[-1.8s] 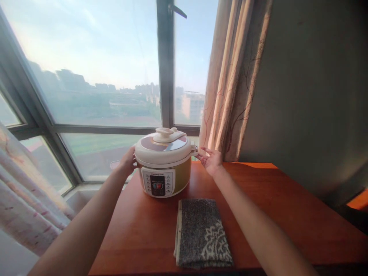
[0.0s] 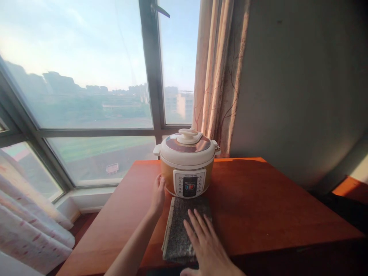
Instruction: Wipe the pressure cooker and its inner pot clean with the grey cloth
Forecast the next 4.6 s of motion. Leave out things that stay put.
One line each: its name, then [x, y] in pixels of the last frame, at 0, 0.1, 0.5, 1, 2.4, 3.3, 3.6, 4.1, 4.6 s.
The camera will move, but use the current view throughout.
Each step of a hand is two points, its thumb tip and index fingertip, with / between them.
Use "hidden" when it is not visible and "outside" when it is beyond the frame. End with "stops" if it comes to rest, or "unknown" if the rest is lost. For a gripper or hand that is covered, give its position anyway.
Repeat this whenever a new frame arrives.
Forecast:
white and gold pressure cooker: [187, 165] [187, 165] [187, 165] [187, 165] [187, 165] [187, 172] stops
grey patterned cloth: [186, 228] [186, 228] [189, 240] [198, 227] [180, 135] [196, 152] [202, 158] [213, 141] [206, 146]
left hand: [164, 177]/[164, 174] [165, 181]/[165, 177] [169, 185]/[165, 179] [162, 182]/[159, 177] [161, 150]/[163, 147] stops
right hand: [185, 273]/[183, 222] [184, 266]/[182, 228] [187, 252]/[182, 244] [199, 220]/[191, 218] [180, 135]/[178, 128] [202, 171]/[191, 151] [210, 176]/[198, 155] [211, 142]/[207, 138] [207, 159]/[202, 144]

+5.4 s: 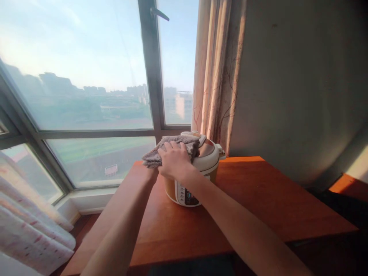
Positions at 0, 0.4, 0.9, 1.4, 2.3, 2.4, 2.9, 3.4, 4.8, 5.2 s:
white and gold pressure cooker: hidden hidden [189, 171] [190, 171] [190, 171] [189, 171] [191, 177] stops
grey patterned cloth: [170, 150] [174, 157] [204, 154] [212, 144] [207, 139] [206, 140] [209, 133] [189, 129] [191, 132] [195, 134]
right hand: [158, 164]/[160, 153] [167, 176]/[164, 156] [209, 168]/[202, 150] [212, 146]/[209, 139] [207, 146]/[204, 139] [208, 148]/[205, 139] [209, 135]/[207, 135] [188, 126]/[187, 129] [186, 133]/[184, 132] [192, 134]/[188, 133]

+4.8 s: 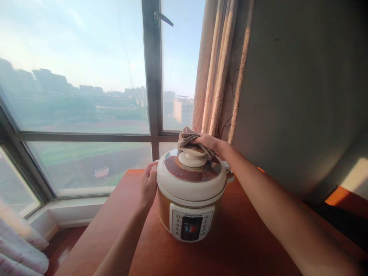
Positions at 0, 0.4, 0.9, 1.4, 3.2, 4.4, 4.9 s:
grey patterned cloth: [193, 142] [198, 145] [219, 155] [206, 143] [199, 142] [217, 150] [192, 140]
right hand: [188, 143]/[185, 142] [195, 145]/[190, 144] [219, 161]/[212, 153] [204, 145]/[200, 145] [197, 144]/[198, 146] [211, 150]/[210, 153] [184, 137]/[183, 138]

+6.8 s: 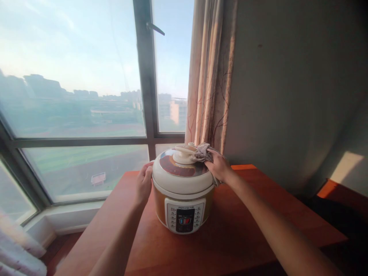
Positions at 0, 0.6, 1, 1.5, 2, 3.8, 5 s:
grey patterned cloth: [206, 157] [202, 156] [200, 172] [151, 196] hidden [166, 149] [165, 156]
left hand: [152, 167]/[157, 164] [151, 167]/[157, 164] [144, 173]/[142, 171] unknown
right hand: [204, 160]/[200, 151] [204, 167]/[196, 156] [191, 194]/[180, 169] [132, 238]/[126, 195] [201, 155]/[194, 149] [187, 151]/[186, 148] [190, 152]/[188, 145]

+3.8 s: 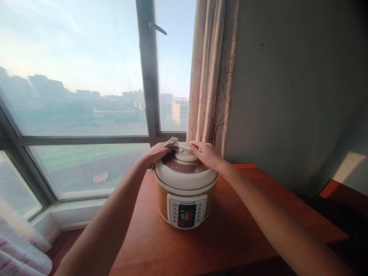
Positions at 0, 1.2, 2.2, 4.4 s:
grey patterned cloth: [168, 147] [168, 154] [169, 142] [184, 140]
left hand: [173, 147]/[174, 144] [170, 157]/[175, 147] [172, 146]/[174, 147] [186, 143]/[183, 146]
right hand: [189, 149]/[188, 146] [192, 150]/[190, 144] [212, 158]/[211, 150] [212, 158]/[210, 151]

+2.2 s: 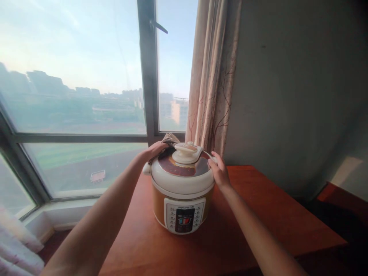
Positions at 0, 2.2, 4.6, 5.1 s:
grey patterned cloth: [167, 143] [182, 140] [170, 147] [149, 157]
left hand: [170, 147]/[172, 148] [185, 144]/[181, 147] [177, 146]/[176, 149] [158, 155]/[154, 163]

